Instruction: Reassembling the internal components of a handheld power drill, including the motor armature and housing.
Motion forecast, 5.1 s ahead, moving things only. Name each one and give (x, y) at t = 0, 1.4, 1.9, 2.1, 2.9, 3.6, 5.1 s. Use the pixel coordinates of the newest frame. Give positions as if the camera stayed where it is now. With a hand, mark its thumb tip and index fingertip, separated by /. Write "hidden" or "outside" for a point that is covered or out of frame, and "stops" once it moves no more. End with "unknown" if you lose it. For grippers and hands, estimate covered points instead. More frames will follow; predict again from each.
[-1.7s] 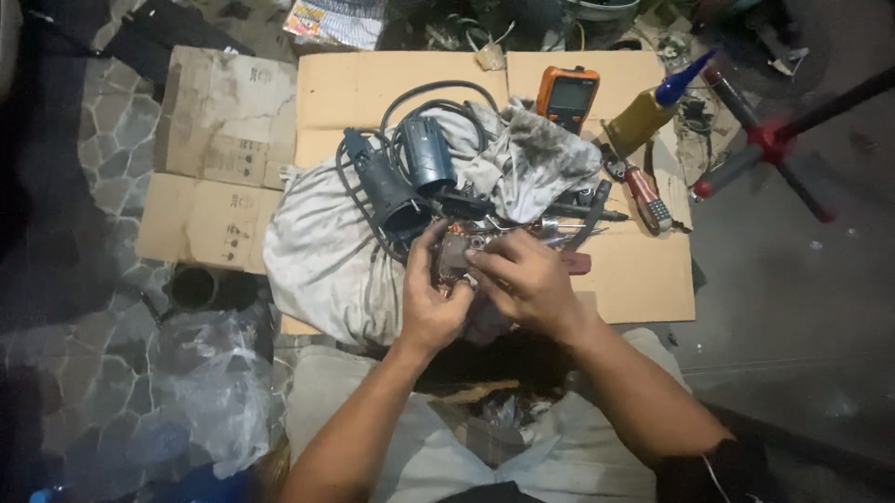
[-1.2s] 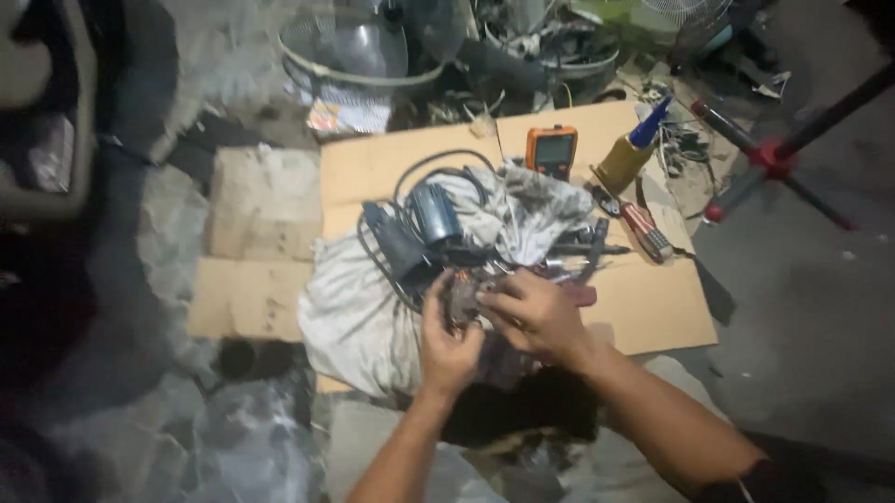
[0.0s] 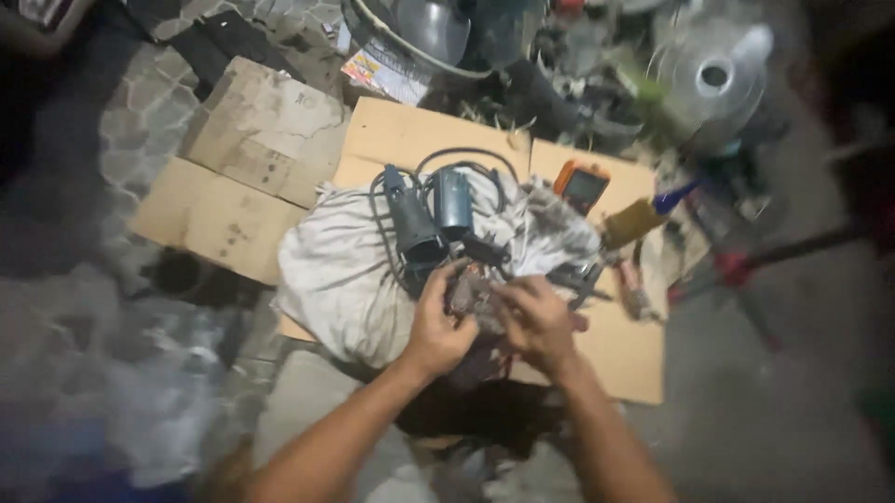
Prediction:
motor core with copper windings: (466, 293) (436, 296) stops
small piece of sandpaper: (487, 293) (453, 288) (454, 291) (455, 287) (455, 297) stops
left hand: (469, 320)/(466, 263) (451, 319)/(425, 263) (453, 326)/(428, 264) stops
right hand: (495, 300)/(492, 290) (468, 301)/(464, 291) (464, 309)/(459, 297) (470, 301)/(468, 291) (469, 316)/(465, 301) stops

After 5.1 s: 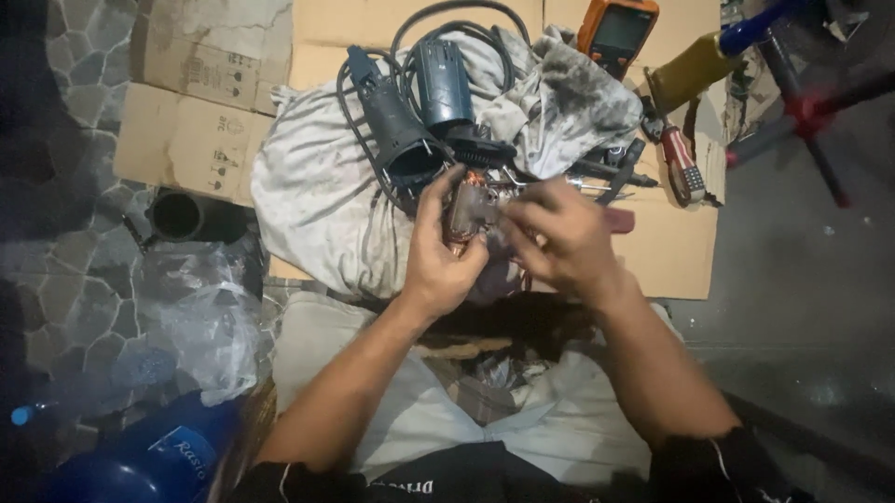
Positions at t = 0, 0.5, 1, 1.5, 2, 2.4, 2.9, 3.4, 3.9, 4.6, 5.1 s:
motor core with copper windings: (466, 208) (464, 210) (455, 207) (455, 213) stops
left hand: (480, 241)/(460, 169) (481, 242)/(458, 172) (482, 227)/(448, 171) (485, 228)/(451, 174) (484, 228)/(452, 179) (482, 224)/(450, 182) stops

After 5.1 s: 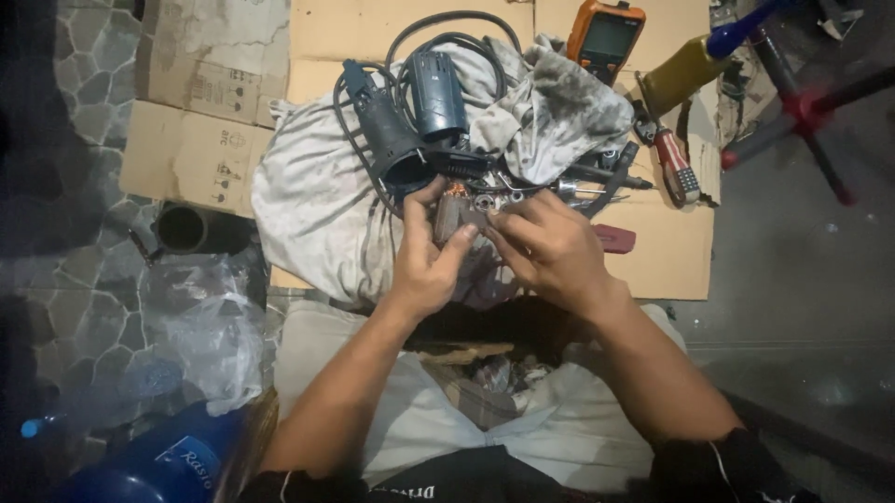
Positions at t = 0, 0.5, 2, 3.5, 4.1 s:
left hand: (477, 231)/(447, 191) (472, 226)/(447, 192) (470, 248)/(453, 180) stops

